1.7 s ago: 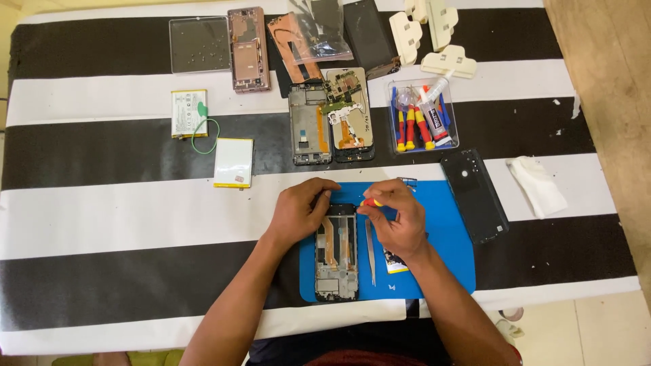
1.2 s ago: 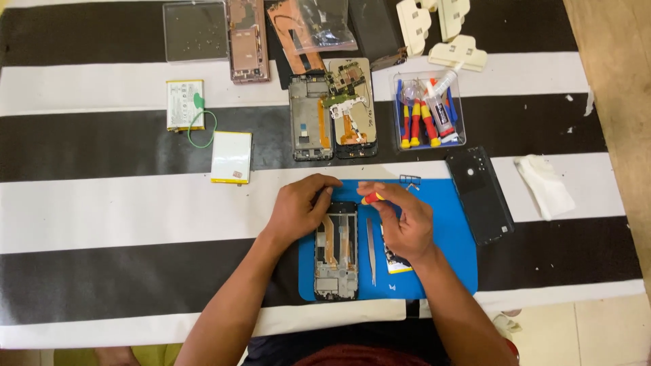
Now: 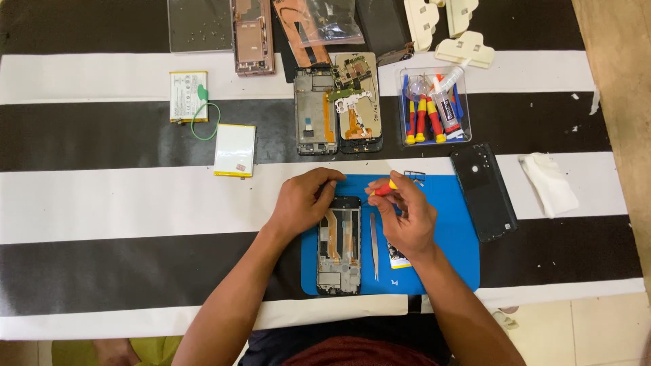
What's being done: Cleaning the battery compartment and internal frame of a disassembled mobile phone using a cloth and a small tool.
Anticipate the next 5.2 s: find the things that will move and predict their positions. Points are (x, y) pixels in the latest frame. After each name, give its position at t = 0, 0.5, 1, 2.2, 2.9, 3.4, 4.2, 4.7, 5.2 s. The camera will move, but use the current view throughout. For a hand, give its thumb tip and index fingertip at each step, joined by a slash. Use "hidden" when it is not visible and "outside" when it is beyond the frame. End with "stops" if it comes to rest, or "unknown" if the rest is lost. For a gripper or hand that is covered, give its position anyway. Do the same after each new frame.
red and yellow screwdriver: (381, 189) (377, 192) (378, 205) (382, 205) (366, 204) (378, 199) (380, 198) (372, 201) (378, 200)
right hand: (376, 198)/(394, 172) (371, 200)/(388, 175) (369, 208)/(385, 192) (369, 210)/(384, 196) (362, 209)/(363, 197) (375, 202)/(380, 189) (377, 198)/(385, 185) (367, 206)/(375, 188) (375, 202)/(380, 189)

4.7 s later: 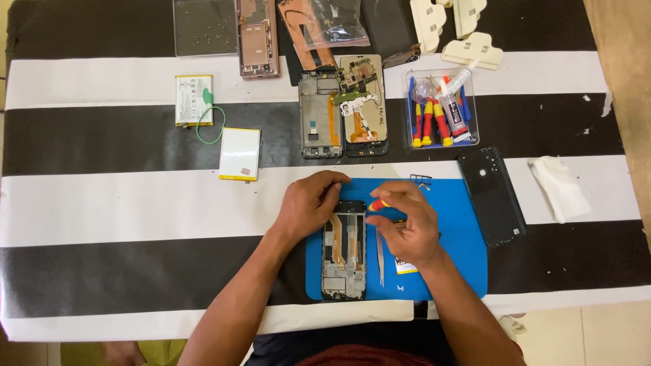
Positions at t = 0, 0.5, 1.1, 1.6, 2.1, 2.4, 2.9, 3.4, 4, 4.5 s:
red and yellow screwdriver: (377, 205) (383, 204) (380, 205) (377, 205) (379, 186) (370, 186) (369, 188) (359, 196) (360, 197) (355, 199)
left hand: (336, 183)/(346, 177) (336, 183)/(347, 177) (336, 182)/(347, 176) (336, 182)/(347, 176) (334, 181)/(346, 175) (341, 201)/(343, 191) (341, 204)/(335, 204) stops
right hand: (372, 210)/(381, 193) (380, 206)/(385, 193) (372, 210)/(383, 194) (373, 206)/(376, 187) (372, 195)/(383, 171) (361, 192)/(374, 167) (361, 194)/(373, 171) (356, 200)/(359, 182) (358, 194)/(355, 184) (350, 200)/(353, 187)

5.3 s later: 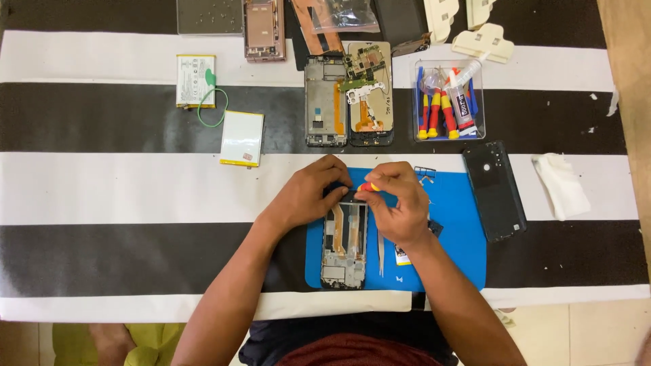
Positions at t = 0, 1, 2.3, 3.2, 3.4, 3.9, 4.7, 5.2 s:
red and yellow screwdriver: (367, 187) (377, 179) (362, 195) (366, 196) (368, 198) (364, 197) (358, 200) (362, 195)
left hand: (347, 190)/(347, 187) (344, 189)/(346, 187) (345, 189)/(345, 189) (338, 191)/(343, 186) (335, 197)/(339, 188) (343, 201)/(339, 193) stops
right hand: (360, 190)/(370, 173) (370, 186)/(383, 162) (357, 201)/(362, 183) (370, 194)/(365, 187) (359, 203)/(367, 185) (366, 198)/(364, 191) (359, 198)/(351, 190) (356, 199)/(360, 178)

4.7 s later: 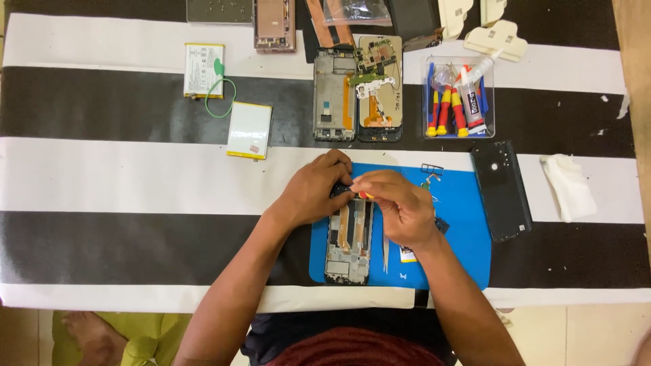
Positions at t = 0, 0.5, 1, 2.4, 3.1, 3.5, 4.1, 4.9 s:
red and yellow screwdriver: (365, 194) (370, 189) (376, 172) (356, 184) (364, 181) (365, 184) (360, 187) (383, 174)
right hand: (366, 192)/(359, 184) (363, 193)/(368, 172) (375, 177)/(385, 156) (347, 195)/(349, 177) (362, 183)/(364, 171) (355, 188)/(360, 176) (362, 186)/(357, 179) (380, 177)/(388, 156)

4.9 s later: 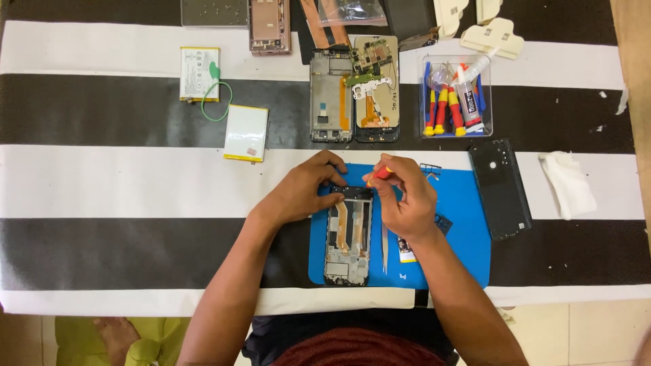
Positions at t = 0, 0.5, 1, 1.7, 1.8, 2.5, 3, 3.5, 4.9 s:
red and yellow screwdriver: (380, 174) (379, 172) (377, 175) (365, 177) (365, 176) (368, 174) (369, 180) (368, 180) (352, 185)
right hand: (378, 177)/(385, 156) (375, 177)/(385, 155) (373, 179)/(385, 157) (361, 181)/(370, 161) (362, 180)/(370, 161) (363, 180)/(376, 158) (359, 181)/(379, 163) (358, 182)/(377, 162) (349, 189)/(345, 173)

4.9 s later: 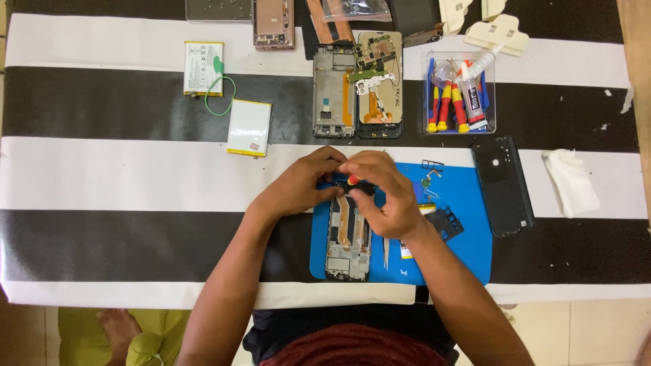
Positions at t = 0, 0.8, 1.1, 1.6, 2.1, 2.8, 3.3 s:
red and yellow screwdriver: (354, 179) (356, 179) (354, 178) (357, 173) (362, 172) (362, 178) (376, 167)
left hand: (344, 191)/(348, 176) (329, 184)/(335, 177) (331, 184)/(334, 179) (332, 186)/(334, 180) (338, 203)/(336, 179) (345, 199)/(342, 182) (347, 195)/(344, 180)
right hand: (352, 184)/(348, 167) (351, 183)/(353, 165) (353, 180)/(350, 163) (351, 181)/(355, 153) (354, 182)/(363, 153) (365, 180)/(361, 161) (364, 176)/(382, 143)

